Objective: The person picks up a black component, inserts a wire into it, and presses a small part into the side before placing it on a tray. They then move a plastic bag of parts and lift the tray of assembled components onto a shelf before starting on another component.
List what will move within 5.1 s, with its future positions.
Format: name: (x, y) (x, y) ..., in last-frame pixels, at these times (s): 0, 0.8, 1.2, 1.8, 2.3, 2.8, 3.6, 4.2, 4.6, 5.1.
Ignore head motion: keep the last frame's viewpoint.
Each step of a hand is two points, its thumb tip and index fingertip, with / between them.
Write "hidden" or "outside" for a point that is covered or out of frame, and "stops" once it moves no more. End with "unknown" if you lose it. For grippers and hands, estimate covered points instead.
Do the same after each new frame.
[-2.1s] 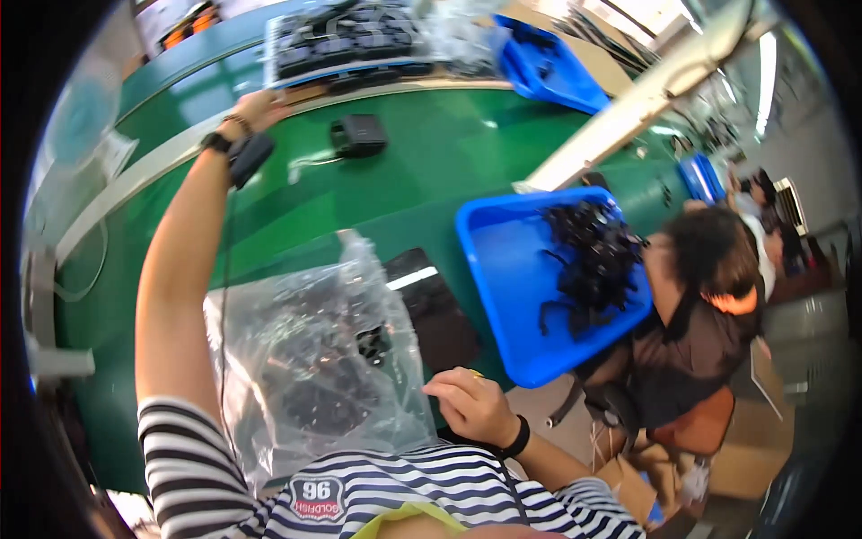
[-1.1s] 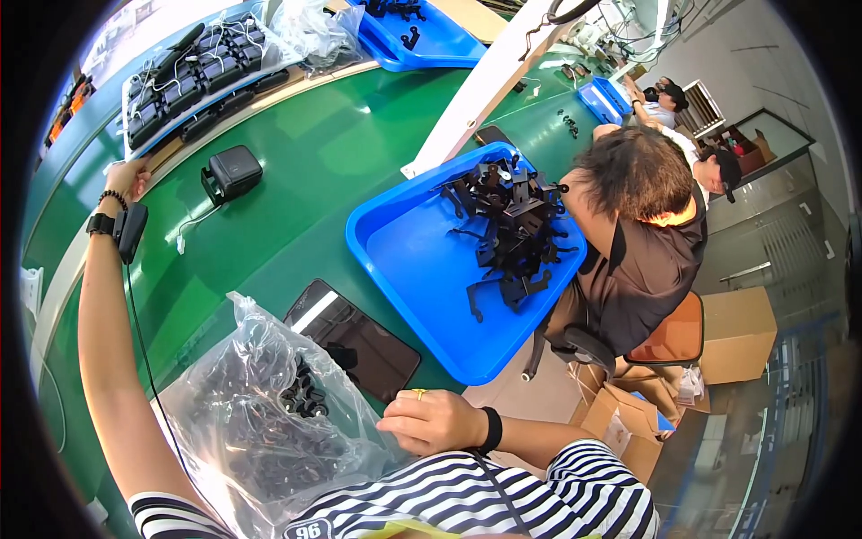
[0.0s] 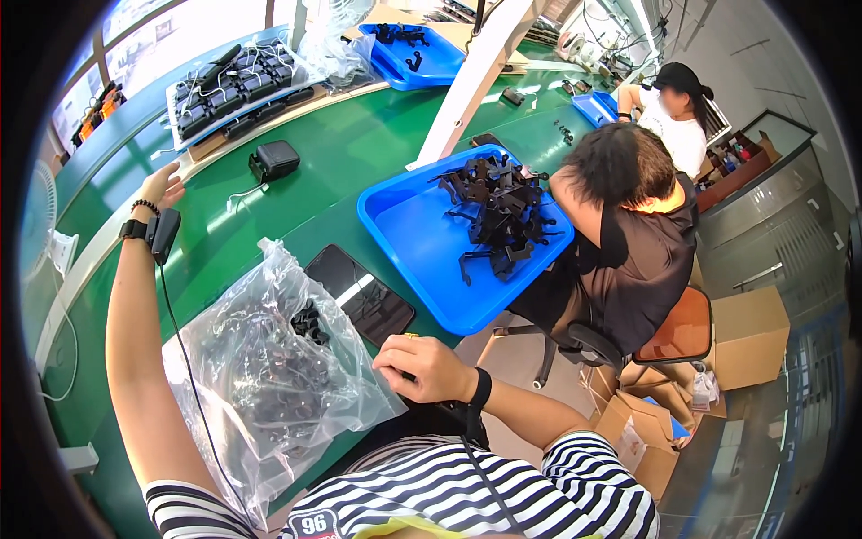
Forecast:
stacked tray of black components: (240, 92) (240, 92) (227, 113) (241, 109) (224, 115) (212, 114) (204, 142) (211, 127) (203, 128) (160, 166)
left hand: (175, 162)/(175, 168) (180, 148)/(184, 152) (174, 156)/(180, 161) (179, 149)/(185, 153) (167, 158)/(174, 160) (142, 161)/(147, 164) (145, 172)/(145, 169) (153, 166)/(158, 152) (162, 156)/(166, 150) (136, 207)/(136, 206)
right hand: (387, 370)/(381, 367) (331, 113)/(335, 108) (298, 109)/(307, 102) (305, 98)/(313, 90) (293, 85)/(289, 93) (291, 94)/(295, 90) (280, 127)/(286, 126) (282, 108)/(282, 114) (280, 117)/(282, 120) (241, 146)/(246, 155)

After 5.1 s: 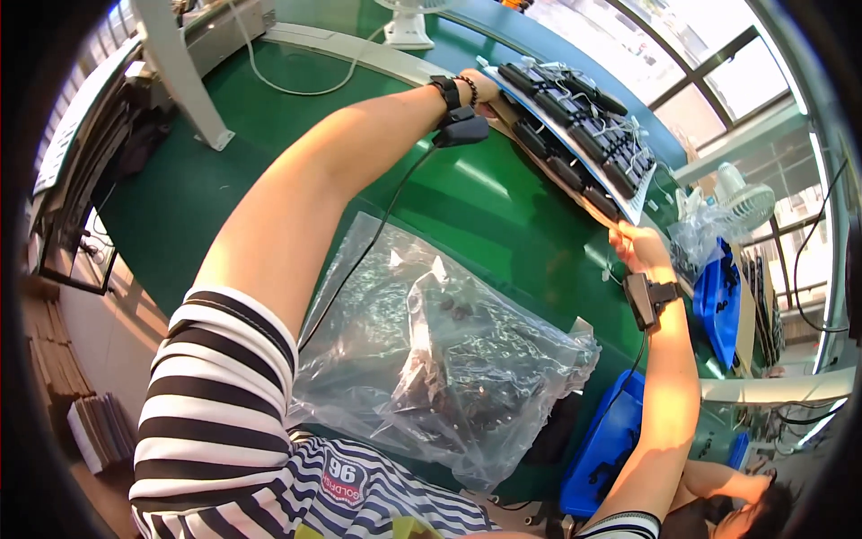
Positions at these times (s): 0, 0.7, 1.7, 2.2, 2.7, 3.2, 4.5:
stacked tray of black components: (572, 132) (571, 134) (578, 152) (569, 143) (564, 138) (565, 145) (625, 169)
black component with white wire: (606, 102) (608, 100) (612, 95) (595, 84) (586, 82) (579, 79) (606, 34)
left hand: (487, 97)/(485, 95) (486, 79)/(481, 85) (469, 110)/(466, 102) (445, 115)/(442, 109) (431, 119)/(432, 113) (415, 113)/(415, 114) (618, 40)/(614, 35)
right hand: (610, 208)/(604, 216) (616, 217)/(608, 227) (622, 239)/(619, 252) (622, 234)/(621, 248) (609, 235)/(604, 244) (600, 237)/(593, 249) (700, 350)/(692, 340)

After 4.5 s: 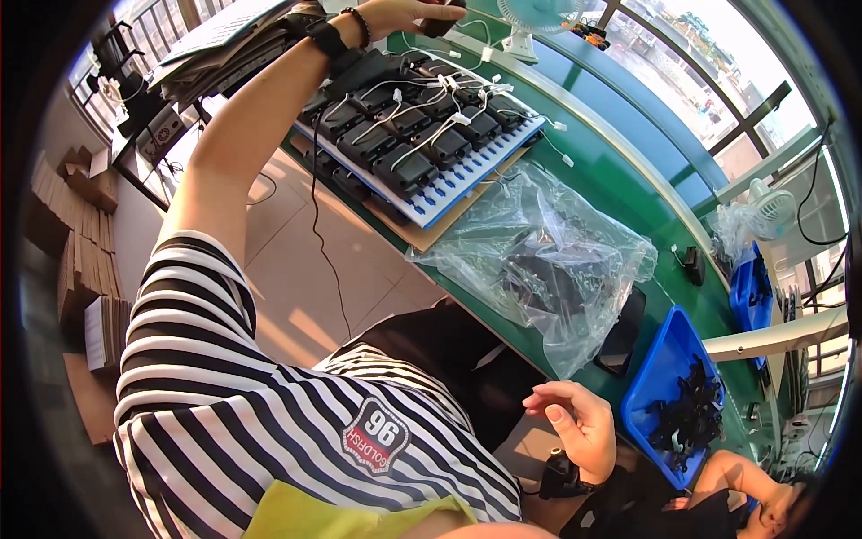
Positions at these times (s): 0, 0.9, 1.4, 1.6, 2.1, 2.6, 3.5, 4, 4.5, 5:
black component with white wire: (439, 16) (550, 356) (538, 380) (500, 386) (464, 407) (466, 380) (494, 401) (507, 399) stops
black mounting bracket: hidden hidden hidden hidden hidden hidden (694, 402) (696, 404) (639, 454) (528, 405)
left hand: (448, 17)/(459, 13) (553, 310)/(589, 332) (520, 400)/(557, 351) (487, 400)/(518, 368) (474, 393)/(477, 408) (463, 380)/(489, 382) (503, 397)/(511, 400) (518, 388)/(523, 392) (513, 382)/(521, 390) (510, 385)/(510, 391)
right hand: (541, 409)/(535, 390) (580, 412)/(586, 380) (548, 396)/(558, 369) (512, 394)/(535, 369) (582, 407)/(592, 394) (681, 399)/(687, 394) (714, 398)/(718, 391) (715, 392)/(720, 383) (623, 471)/(636, 435) (520, 433)/(515, 402)

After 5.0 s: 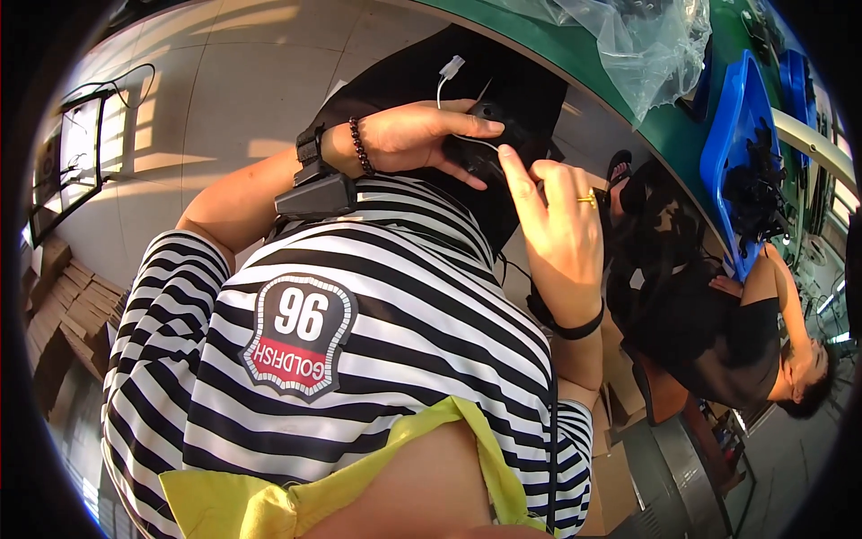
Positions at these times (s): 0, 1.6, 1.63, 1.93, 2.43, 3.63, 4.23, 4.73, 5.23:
black component with white wire: (490, 143) (468, 136) (470, 132) (474, 135) (482, 131) (488, 133) (482, 135) (476, 145) (485, 147)
black mounting bracket: (536, 151) (484, 178) (485, 175) (486, 177) (501, 173) (508, 181) (506, 182) hidden hidden
small black thumb screw: hidden hidden hidden hidden (750, 139) (526, 139) (517, 144) (511, 161) (517, 164)
left hand: (498, 121)/(503, 131) (478, 164)/(496, 141) (480, 162)/(498, 140) (481, 160)/(498, 137) (500, 155)/(505, 135) (507, 171)/(517, 138) (505, 175)/(510, 140) (494, 190)/(503, 151) (497, 195)/(511, 154)
right hand: (534, 199)/(513, 149) (652, 10)/outside (653, 10)/outside (667, 10)/(677, 10) (740, 135)/(751, 117) (521, 150)/(529, 131) (514, 154)/(524, 136) (514, 165)/(520, 146) (507, 162)/(522, 158)

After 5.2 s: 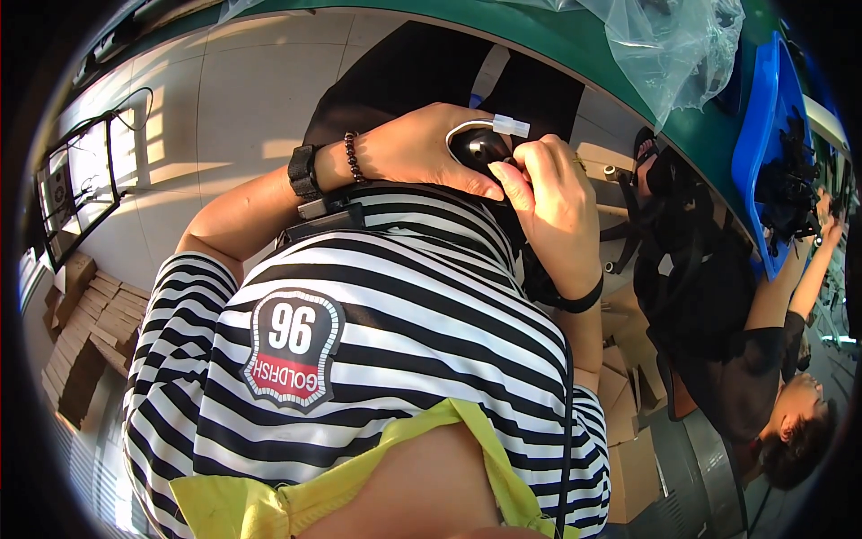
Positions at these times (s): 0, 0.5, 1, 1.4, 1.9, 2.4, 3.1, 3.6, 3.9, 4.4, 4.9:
right hand: (503, 164)/(518, 158) (518, 155)/(541, 153) (504, 168)/(524, 152) (502, 172)/(523, 161) (502, 166)/(528, 155) (506, 168)/(528, 159) (502, 170)/(519, 155) (494, 170)/(515, 159) (500, 160)/(524, 146) (495, 153)/(514, 137) (490, 158)/(513, 141)

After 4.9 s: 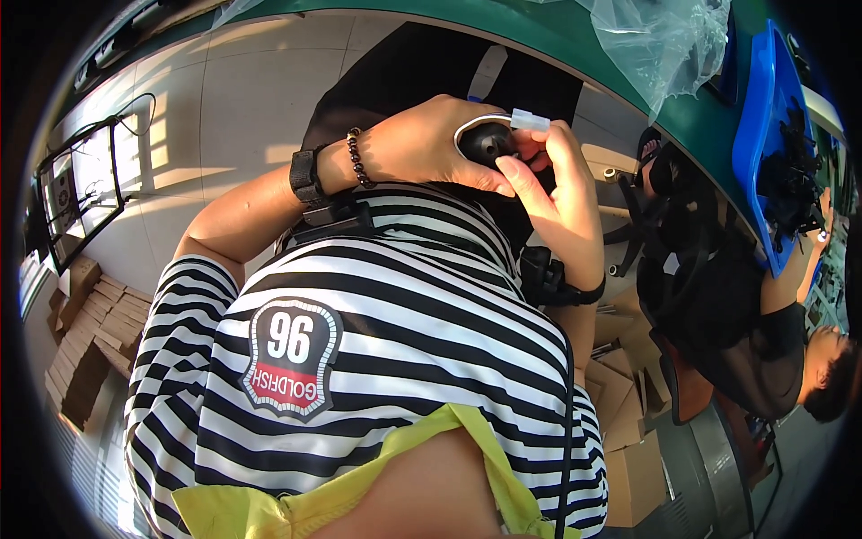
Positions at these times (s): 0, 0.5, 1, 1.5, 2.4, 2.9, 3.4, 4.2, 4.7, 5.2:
left hand: (510, 197)/(509, 147) (510, 199)/(509, 148) (513, 197)/(515, 148) (506, 196)/(527, 140) (502, 198)/(524, 138) (509, 198)/(520, 140) (508, 198)/(519, 140) (513, 195)/(519, 136) (511, 194)/(526, 133) (515, 193)/(516, 137)
right hand: (498, 157)/(521, 139) (498, 157)/(521, 139) (496, 157)/(518, 138) (501, 156)/(525, 138) (500, 156)/(526, 134) (507, 165)/(527, 138) (509, 165)/(525, 134) (507, 157)/(527, 133) (514, 153)/(537, 135) (519, 153)/(533, 127)

